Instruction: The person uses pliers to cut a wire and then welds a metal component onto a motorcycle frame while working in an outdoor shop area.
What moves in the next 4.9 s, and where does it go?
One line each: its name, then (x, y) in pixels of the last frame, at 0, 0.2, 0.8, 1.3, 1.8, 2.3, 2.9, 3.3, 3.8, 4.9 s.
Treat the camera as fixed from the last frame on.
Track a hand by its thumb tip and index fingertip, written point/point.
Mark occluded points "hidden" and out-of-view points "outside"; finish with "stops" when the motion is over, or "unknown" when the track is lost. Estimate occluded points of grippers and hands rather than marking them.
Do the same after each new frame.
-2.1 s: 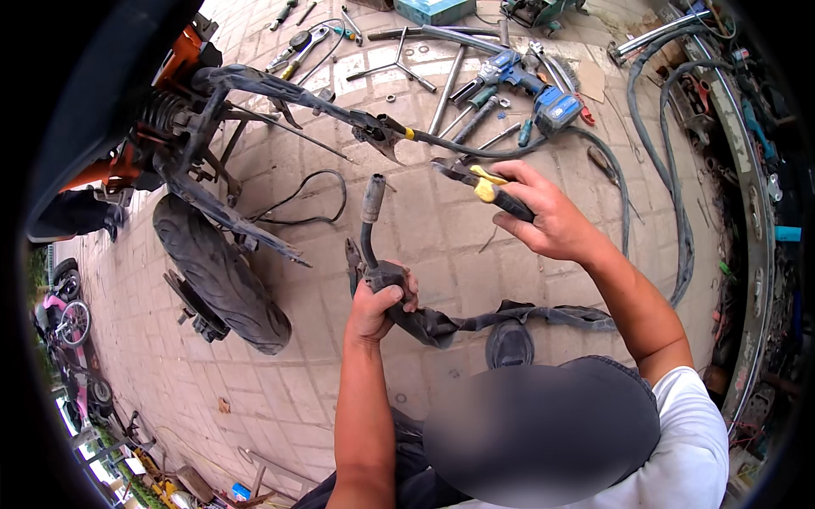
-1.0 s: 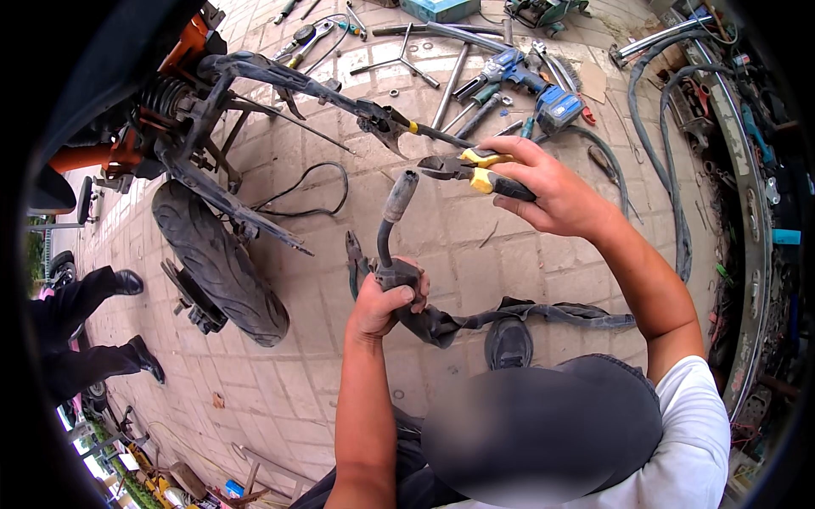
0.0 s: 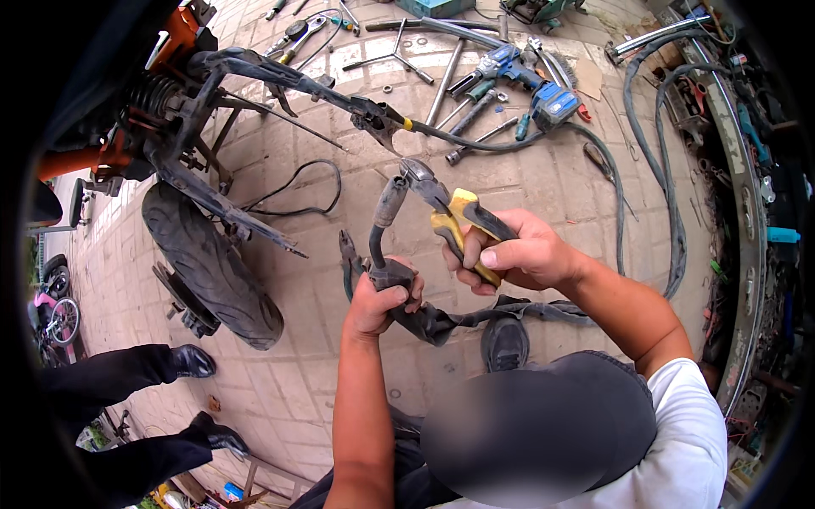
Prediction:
black MIG welding torch: (392, 277) (392, 275) (392, 273) (391, 273) (397, 266) (400, 265) (405, 268) (404, 273) (407, 272) (388, 260)
yellow and black cutting pliers: (453, 213) (447, 206) (448, 204) (443, 202) (458, 179) (466, 197) (465, 205) (461, 210) (461, 208) (586, 247)
left hand: (404, 293)/(410, 270) (402, 290)/(409, 269) (401, 289)/(410, 266) (401, 290)/(410, 265) (410, 273)/(413, 264) (412, 256)/(410, 263) (419, 254)/(416, 265) (417, 257)/(416, 269) (420, 257)/(418, 268) (397, 246)/(396, 260)
right hand: (485, 261)/(472, 259) (465, 246)/(454, 226) (464, 255)/(452, 243) (462, 249)/(445, 226) (469, 223)/(464, 207) (468, 225)/(461, 221) (463, 223)/(466, 224) (461, 223)/(464, 227) (453, 220)/(458, 227) (596, 270)/(595, 264)

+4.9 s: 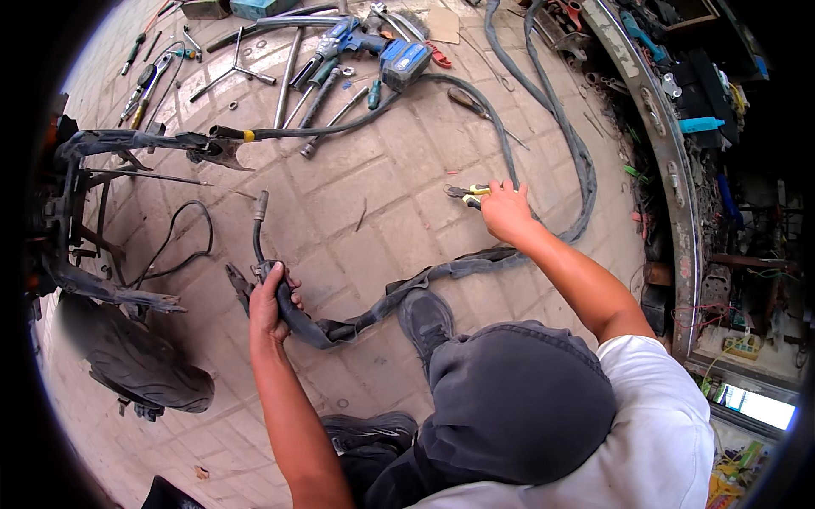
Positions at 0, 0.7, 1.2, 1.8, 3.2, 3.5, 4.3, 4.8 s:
black MIG welding torch: (275, 280) (275, 281) (273, 270) (258, 253) (239, 204) stops
yellow and black cutting pliers: (472, 195) (493, 207) (647, 407) (436, 160) stops
left hand: (277, 263)/(284, 277) (276, 266)/(284, 277) (271, 252)/(281, 260) (225, 248)/(248, 243) (216, 193)/(229, 187) stops
right hand: (495, 213)/(492, 208) (521, 229)/(518, 223) (648, 383)/(650, 380) (284, 301)/(282, 251) (242, 231)/(255, 190) stops

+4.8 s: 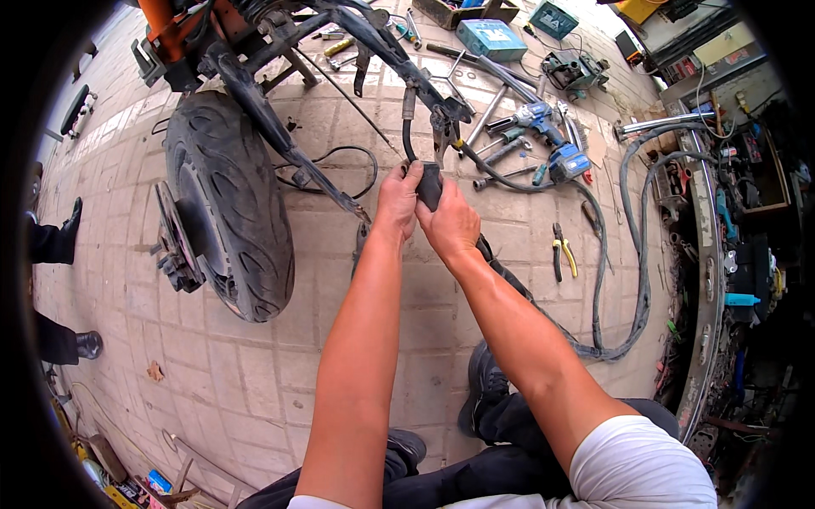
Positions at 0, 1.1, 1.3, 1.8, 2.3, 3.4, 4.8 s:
black MIG welding torch: (429, 183) (421, 184) (421, 195) (418, 199) (409, 233) (424, 258) (427, 260)
yellow and black cutting pliers: (560, 247) (560, 247) (560, 247) (560, 247) (560, 247) (528, 196) (512, 215)
left hand: (416, 161)/(424, 165) (413, 164)/(419, 164) (397, 175)/(413, 176) (385, 193)/(415, 190) (422, 227)/(423, 213) (440, 273)/(439, 259) (442, 274)/(441, 261)
right hand: (418, 202)/(443, 183) (411, 201)/(432, 181) (412, 209)/(432, 188) (409, 219)/(432, 197) (455, 265)/(460, 234) (535, 228)/(538, 202) (517, 250)/(509, 257)

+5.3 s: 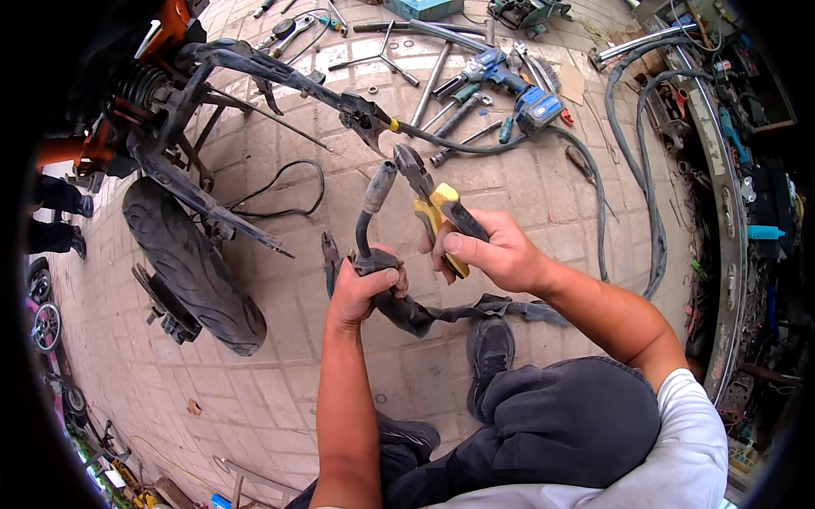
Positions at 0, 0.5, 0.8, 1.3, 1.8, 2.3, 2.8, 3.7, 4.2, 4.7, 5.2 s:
black MIG welding torch: (377, 265) (378, 263) (386, 266) (396, 271) (388, 272) (389, 270) (393, 269) (368, 246) (368, 220) (361, 203) (364, 189)
yellow and black cutting pliers: (436, 204) (438, 190) (443, 186) (457, 215) (464, 229) (457, 192) (451, 217) (544, 214) (586, 214) stops
left hand: (394, 277)/(394, 262) (393, 272)/(395, 260) (404, 263)/(403, 265) (416, 259)/(411, 267) (404, 256)/(401, 266) (404, 256)/(401, 265) (407, 256)/(405, 265) (372, 230)/(381, 234) (361, 189)/(376, 199) (336, 178)/(361, 181) (340, 161)/(354, 162)
right hand: (446, 246)/(438, 251) (447, 234)/(452, 216) (449, 224)/(463, 224) (452, 225)/(459, 238) (463, 238)/(467, 250) (478, 206)/(480, 202) (453, 222)/(455, 238) (626, 421)/(633, 420) (517, 269)/(531, 227) (360, 232)/(364, 192) (364, 215)/(376, 177)

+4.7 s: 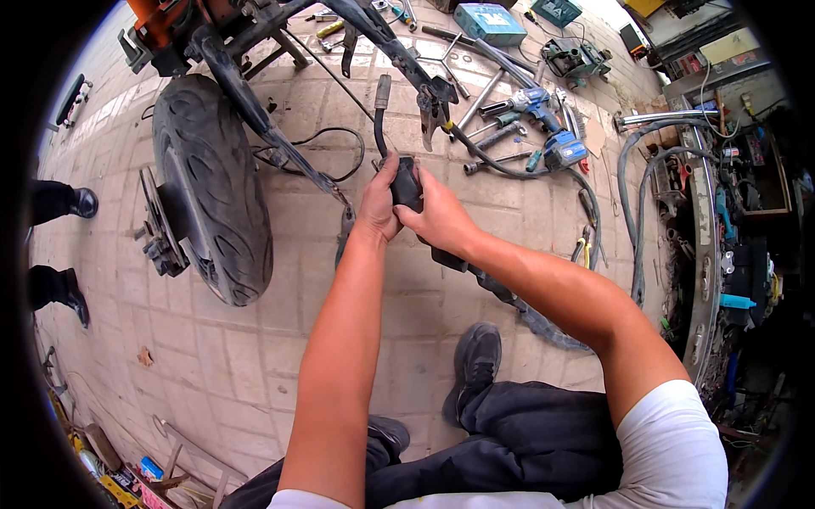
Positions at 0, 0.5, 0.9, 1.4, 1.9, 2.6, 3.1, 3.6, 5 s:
black MIG welding torch: (405, 182) (409, 171) (404, 167) (396, 192) (403, 223) (473, 250) (391, 214) (409, 173) (409, 165)
left hand: (389, 151)/(411, 162) (398, 137)/(405, 144) (390, 137)/(398, 143) (387, 161)/(399, 170) (407, 184)/(414, 186) (465, 227)/(462, 219) (380, 188)/(391, 171) (401, 151)/(398, 141) (401, 146)/(402, 135)
right hand: (398, 208)/(411, 173) (404, 195)/(423, 164) (395, 191)/(414, 165) (400, 226)/(409, 220) (530, 348)/(529, 312) (523, 299)/(535, 259) (387, 241)/(402, 213) (394, 188)/(420, 167) (396, 179)/(425, 166)

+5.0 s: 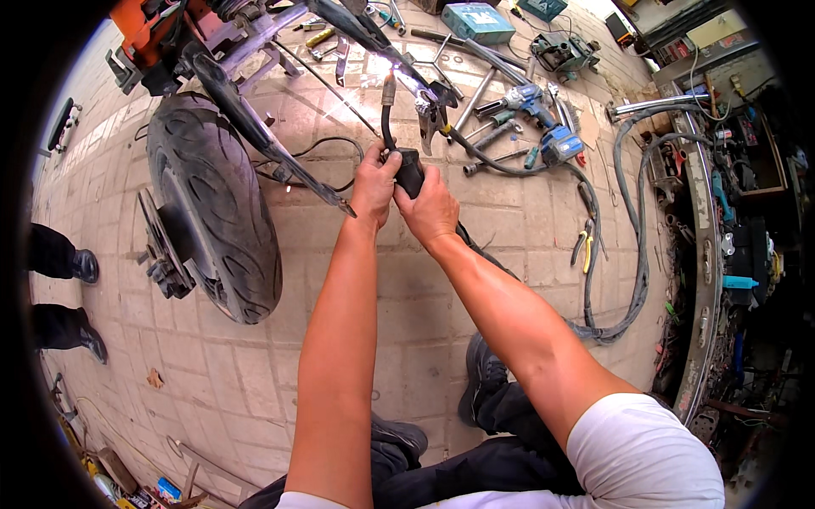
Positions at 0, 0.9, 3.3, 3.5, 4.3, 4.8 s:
black MIG welding torch: (407, 172) (406, 172) (410, 176) (414, 175) (425, 172) (427, 171)
right hand: (395, 187)/(423, 172) (396, 188)/(422, 172) (399, 190)/(425, 173) (402, 190)/(427, 171) (418, 190)/(439, 170) (421, 188)/(441, 168)

